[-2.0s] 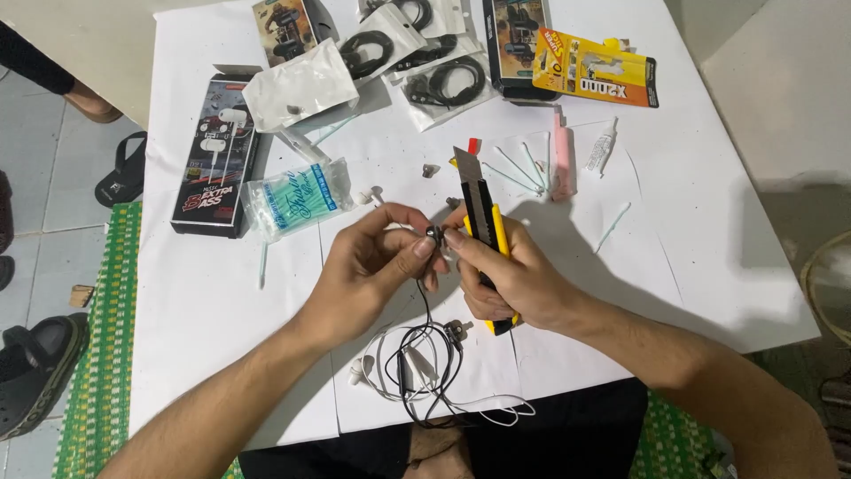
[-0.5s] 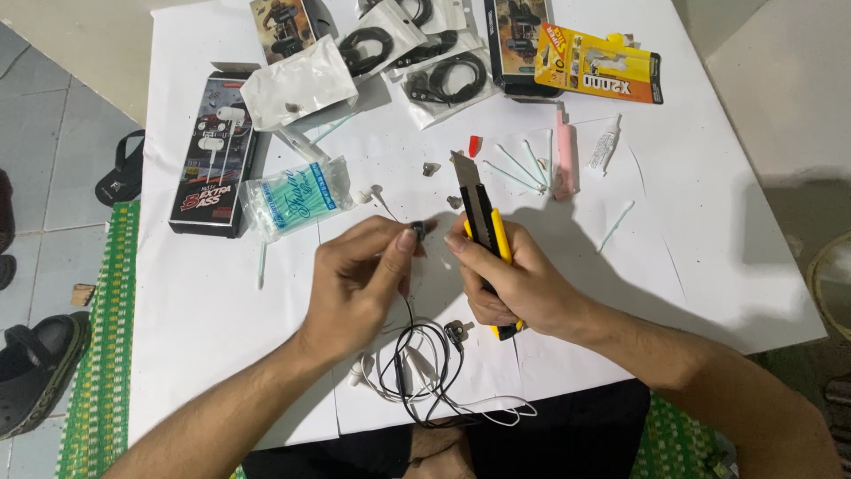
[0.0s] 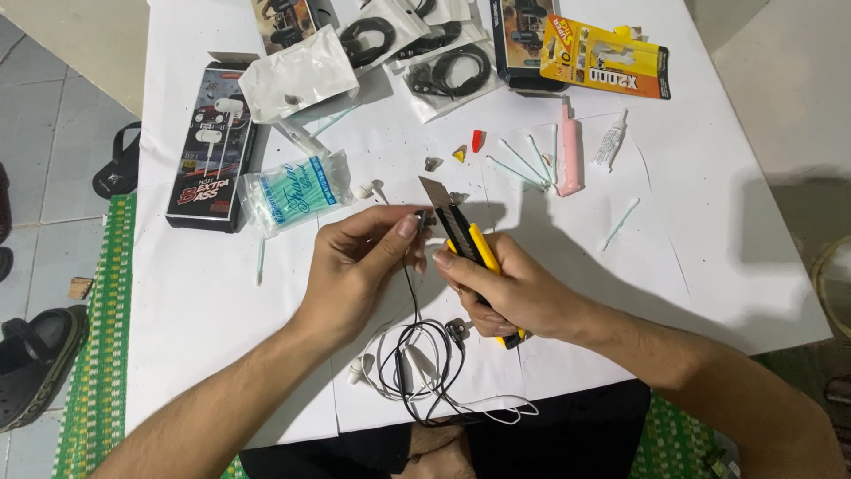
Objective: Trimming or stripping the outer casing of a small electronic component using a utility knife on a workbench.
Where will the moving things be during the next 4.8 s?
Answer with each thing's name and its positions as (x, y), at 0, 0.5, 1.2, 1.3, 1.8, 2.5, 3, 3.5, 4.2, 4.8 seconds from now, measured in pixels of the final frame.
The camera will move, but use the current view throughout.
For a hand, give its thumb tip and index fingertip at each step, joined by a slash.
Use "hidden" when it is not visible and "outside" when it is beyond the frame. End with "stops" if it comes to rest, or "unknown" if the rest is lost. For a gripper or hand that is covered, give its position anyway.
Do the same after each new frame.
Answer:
yellow and black utility knife: (471, 253) (471, 253) (466, 266) (464, 265) (462, 266) (464, 269) (468, 273) (467, 273) (465, 271) (463, 266)
black wired earphones: (420, 218) (416, 212) (411, 215) (409, 214) (400, 205) (409, 211) (415, 220) (415, 220) (413, 216) (411, 210)
left hand: (412, 220)/(428, 214) (412, 217)/(428, 192) (409, 224)/(409, 203) (408, 225)/(407, 204) (392, 213)/(393, 194) (406, 221)/(406, 208) (420, 235)/(417, 226) (421, 234)/(418, 219) (412, 226)/(416, 200) (408, 219)/(413, 199)
right hand: (441, 254)/(456, 294) (434, 257)/(481, 313) (427, 266)/(489, 324) (427, 268)/(486, 325) (426, 272)/(491, 329) (427, 275)/(489, 332) (430, 281)/(490, 338) (430, 279)/(492, 339) (427, 281)/(489, 338) (430, 275)/(489, 333)

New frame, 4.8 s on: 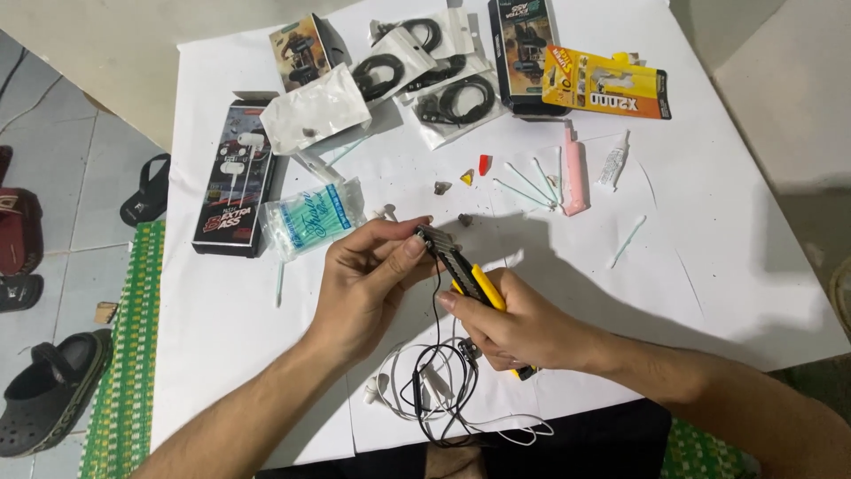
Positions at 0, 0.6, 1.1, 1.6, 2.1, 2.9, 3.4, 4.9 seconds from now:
left hand: (419, 241)/(423, 223) (413, 236)/(417, 224) (434, 242)/(434, 239) (444, 254)/(438, 249) (422, 241)/(425, 233) (423, 238)/(423, 240) (428, 236)/(428, 240) (435, 245)/(434, 240)

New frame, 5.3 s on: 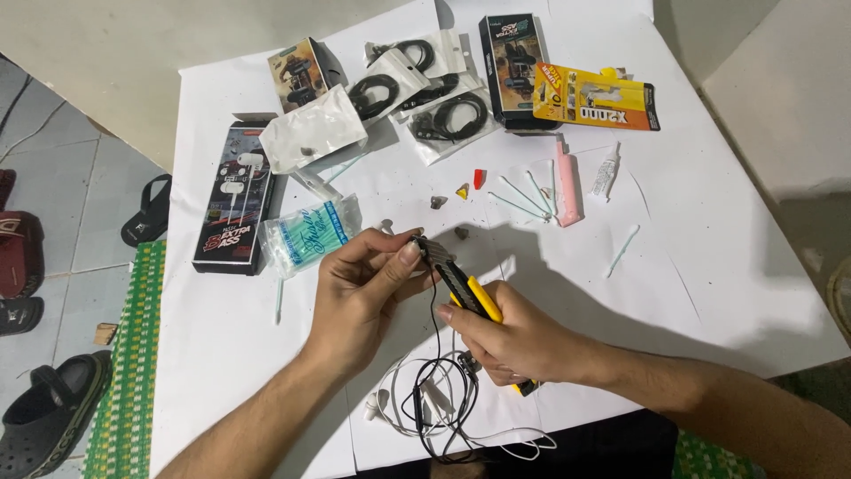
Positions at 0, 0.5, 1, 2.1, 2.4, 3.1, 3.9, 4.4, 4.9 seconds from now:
black wired earphones: (418, 242) (425, 253) (428, 259) (412, 237) (420, 244) (425, 253) (418, 249) (415, 242) (414, 238)
left hand: (414, 248)/(417, 250) (434, 260)/(432, 264) (435, 271)/(429, 267) (406, 243)/(409, 248) (420, 249)/(421, 257) (435, 260)/(430, 257) (416, 251)/(420, 237) (413, 244)/(416, 248) (413, 242)/(417, 227)
right hand: (437, 308)/(496, 364) (437, 309)/(489, 362) (438, 309)/(490, 360) (434, 306)/(491, 361) (436, 308)/(493, 362) (434, 305)/(492, 361) (434, 307)/(493, 360) (435, 303)/(482, 357) (436, 302)/(481, 355)

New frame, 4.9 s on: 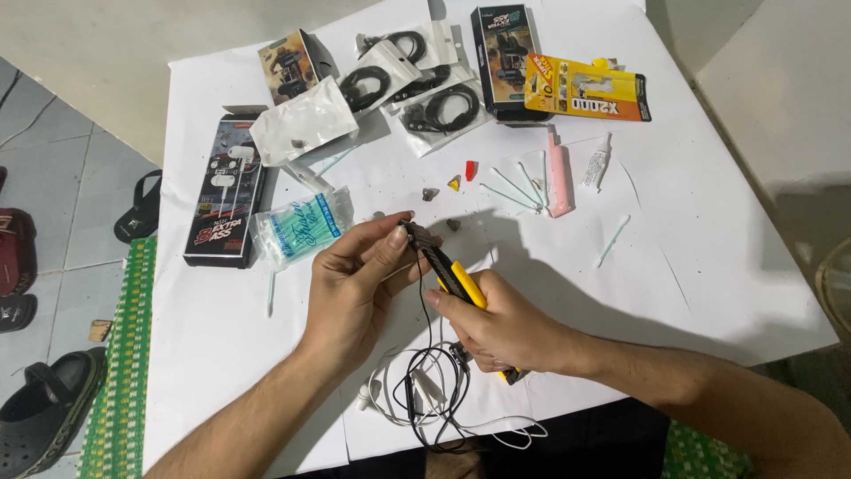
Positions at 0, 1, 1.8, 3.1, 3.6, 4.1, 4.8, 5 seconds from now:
yellow and black utility knife: (456, 286) (461, 289) (463, 293) (481, 259) (481, 264) (481, 254) (462, 285) (462, 284)
black wired earphones: (406, 229) (412, 236) (416, 243) (438, 259) (437, 272) (434, 258) (414, 241) (412, 239)
left hand: (404, 232)/(409, 218) (413, 239)/(411, 246) (426, 249)/(422, 249) (435, 269)/(443, 250) (441, 268)/(456, 305) (430, 261)/(443, 299) (412, 253)/(415, 279) (411, 250)/(418, 273)
right hand: (428, 292)/(473, 344) (426, 292)/(483, 350) (426, 296)/(481, 352) (449, 250)/(441, 280) (448, 258)/(443, 281) (446, 245)/(451, 279) (429, 294)/(490, 335) (428, 294)/(495, 341)

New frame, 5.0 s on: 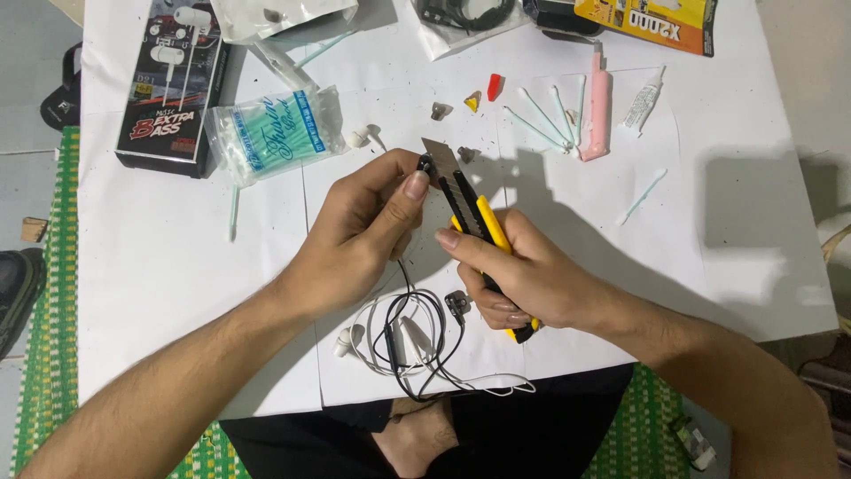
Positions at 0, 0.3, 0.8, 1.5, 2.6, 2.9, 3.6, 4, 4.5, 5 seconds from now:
yellow and black utility knife: (477, 229) (475, 231) (469, 238) stops
left hand: (421, 179)/(425, 210) (415, 175)/(431, 194) (407, 190)/(414, 191) (415, 192)/(430, 222) (415, 196)/(429, 228) (415, 199)/(427, 229) (409, 186)/(427, 220) (401, 182)/(425, 223) (420, 179)/(445, 159) (411, 178)/(427, 141)
right hand: (434, 236)/(508, 299) (433, 238)/(503, 294) (437, 239)/(487, 295) (433, 239)/(497, 308) (435, 248)/(479, 305) (435, 247)/(477, 306) (435, 250)/(473, 303) (434, 248)/(482, 309) (433, 243)/(494, 296) (430, 249)/(488, 303)

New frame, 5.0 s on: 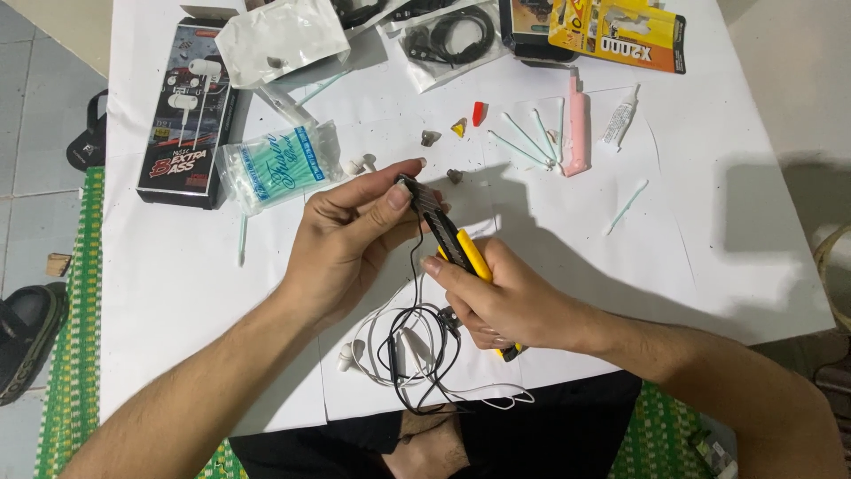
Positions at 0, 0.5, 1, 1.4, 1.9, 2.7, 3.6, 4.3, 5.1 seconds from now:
black wired earphones: (404, 182) (406, 185) (416, 191) (413, 196) (412, 201) (406, 184) (416, 203) (404, 183) (411, 194)
left hand: (402, 199)/(416, 165) (408, 203)/(423, 173) (416, 209)/(428, 179) (415, 219)/(420, 185) (414, 226)/(421, 188) (403, 199)/(403, 194) (421, 224)/(418, 210) (400, 198)/(400, 194) (415, 217)/(410, 206)
right hand: (422, 265)/(480, 314) (423, 266)/(463, 294) (422, 260)/(477, 309) (422, 266)/(473, 307) (422, 270)/(476, 309) (420, 261)/(480, 313) (422, 266)/(480, 315) (421, 262)/(484, 311) (420, 264)/(476, 307)

